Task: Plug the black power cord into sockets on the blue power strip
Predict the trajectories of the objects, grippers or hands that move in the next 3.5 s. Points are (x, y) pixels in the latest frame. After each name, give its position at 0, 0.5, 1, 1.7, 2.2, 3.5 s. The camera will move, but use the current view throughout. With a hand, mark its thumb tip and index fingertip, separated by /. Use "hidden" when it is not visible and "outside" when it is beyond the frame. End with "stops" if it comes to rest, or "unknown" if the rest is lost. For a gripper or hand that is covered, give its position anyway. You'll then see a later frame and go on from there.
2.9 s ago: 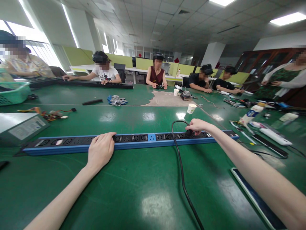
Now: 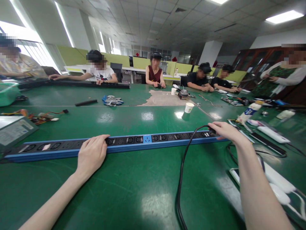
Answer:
black power cord: (182, 165) (210, 178) (216, 180) (215, 180) (214, 180) hidden
right hand: (207, 124)/(207, 128) (206, 136)/(201, 132) (206, 135)/(201, 131) (201, 134)/(199, 132) (200, 134)/(199, 132) unknown

